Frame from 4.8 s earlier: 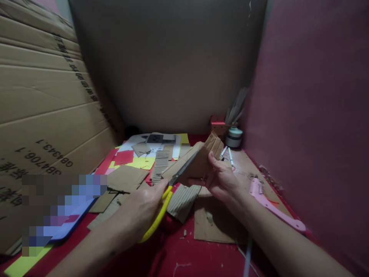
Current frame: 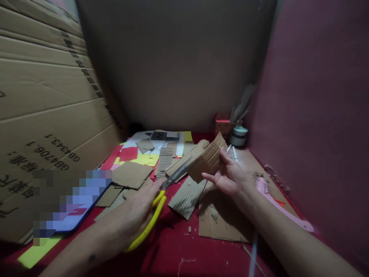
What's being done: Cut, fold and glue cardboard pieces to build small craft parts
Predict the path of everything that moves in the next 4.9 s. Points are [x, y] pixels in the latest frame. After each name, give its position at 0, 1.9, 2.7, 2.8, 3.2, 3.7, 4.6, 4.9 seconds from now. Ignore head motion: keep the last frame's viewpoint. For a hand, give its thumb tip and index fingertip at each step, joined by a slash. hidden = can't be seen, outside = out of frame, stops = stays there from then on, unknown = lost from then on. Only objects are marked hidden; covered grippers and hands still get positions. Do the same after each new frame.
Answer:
scissors with red and yellow handles: [163, 189] [156, 176] [176, 158] [177, 158] [177, 157] [166, 154] [159, 169] [159, 169]
creased brown cardboard piece: [208, 159] [205, 161] [203, 163] [204, 163] [203, 158] [203, 153] [194, 159] [195, 161]
left hand: [159, 203]/[169, 180] [161, 189]/[163, 166] [185, 172]/[184, 160] [186, 171]/[186, 161] [189, 171]/[186, 159] [172, 161]/[167, 153] [191, 173]/[191, 159] [188, 170]/[192, 167]
right hand: [219, 148]/[213, 148] [217, 151]/[209, 150] [212, 152]/[209, 153] [212, 152]/[209, 152] [206, 164]/[204, 157] [203, 171]/[202, 159] [198, 174]/[192, 159] [200, 169]/[195, 171]

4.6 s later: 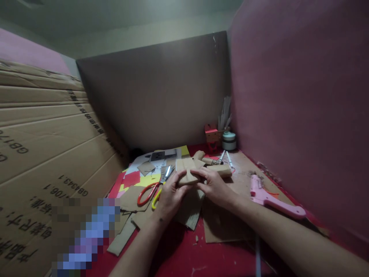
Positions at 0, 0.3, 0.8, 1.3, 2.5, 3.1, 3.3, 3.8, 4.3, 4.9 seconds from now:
creased brown cardboard piece: [190, 171] [190, 173] [196, 171] [193, 175] [189, 175] [195, 184] [198, 187] [195, 182] [193, 191] [193, 181]
left hand: [189, 184]/[187, 171] [185, 182]/[188, 178] [184, 186]/[191, 183] [193, 189]/[195, 183] [193, 182]/[190, 178] [199, 192]/[198, 189] [202, 193]/[203, 187] [182, 183]/[190, 175] [193, 178]/[194, 178] [188, 177]/[191, 185]
right hand: [196, 184]/[187, 172] [196, 179]/[191, 182] [197, 176]/[196, 171] [196, 172]/[195, 175] [194, 176]/[193, 180] [199, 172]/[200, 182] [199, 171]/[202, 184] [193, 177]/[194, 182] [190, 180]/[194, 185] [191, 181]/[194, 180]

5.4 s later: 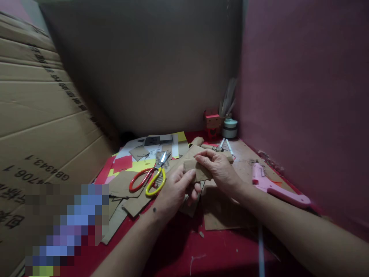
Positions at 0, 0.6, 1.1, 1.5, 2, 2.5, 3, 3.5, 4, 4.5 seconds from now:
creased brown cardboard piece: [197, 170] [188, 157] [187, 158] [187, 158] [187, 179] [188, 183] [188, 176] [186, 171] [197, 163] [200, 165]
left hand: [196, 170]/[197, 174] [188, 163]/[191, 165] [189, 162]/[189, 164] [186, 159]/[188, 158] [189, 168]/[186, 167] [193, 172]/[193, 170] [184, 165]/[182, 169] [184, 162]/[185, 165] [191, 170]/[191, 179] [194, 166]/[194, 168]
right hand: [196, 156]/[197, 159] [195, 163]/[194, 166] [196, 160]/[194, 170] [196, 159]/[198, 171] [188, 173]/[184, 177] [190, 181]/[187, 190] [191, 167]/[195, 175] [191, 178]/[184, 161] [200, 154]/[201, 159] [195, 161]/[197, 161]

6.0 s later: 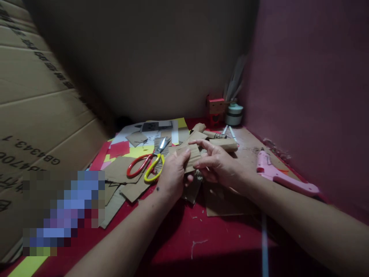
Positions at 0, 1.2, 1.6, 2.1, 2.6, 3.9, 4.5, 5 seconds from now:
creased brown cardboard piece: [192, 157] [195, 153] [188, 147] [192, 149] [195, 147] [202, 155] [197, 154] [198, 153]
left hand: [194, 149]/[197, 154] [209, 155]/[204, 148] [199, 148]/[198, 146] [199, 155]/[195, 154] [199, 159]/[201, 151] [194, 155]/[196, 166] [191, 150]/[186, 157] [195, 153]/[193, 157]
right hand: [196, 166]/[188, 143] [201, 141]/[205, 153] [194, 152]/[198, 155] [195, 152]/[204, 155] [196, 150]/[196, 150] [199, 149]/[199, 148] [195, 156]/[196, 158] [197, 162]/[199, 160]

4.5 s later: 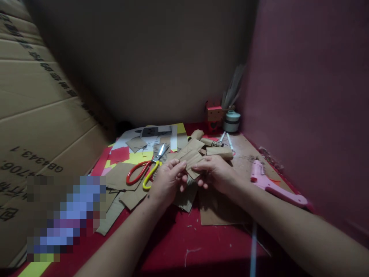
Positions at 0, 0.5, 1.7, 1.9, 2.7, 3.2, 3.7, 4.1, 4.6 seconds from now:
scissors with red and yellow handles: [155, 163] [155, 163] [153, 164] [157, 167] [178, 180] [180, 181] [178, 182] [179, 183] [182, 181]
creased brown cardboard piece: [193, 165] [195, 164] [199, 163] [202, 161] [207, 153] stops
left hand: [188, 162]/[183, 167] [191, 165]/[190, 167] [151, 173]/[147, 171] unknown
right hand: [191, 167]/[192, 169] [193, 172]/[195, 170] [196, 159]/[195, 154] [198, 157]/[196, 152] [205, 147]/[205, 142] [205, 148]/[204, 143] [203, 148]/[202, 144] [204, 148]/[203, 144] [202, 151]/[199, 145]

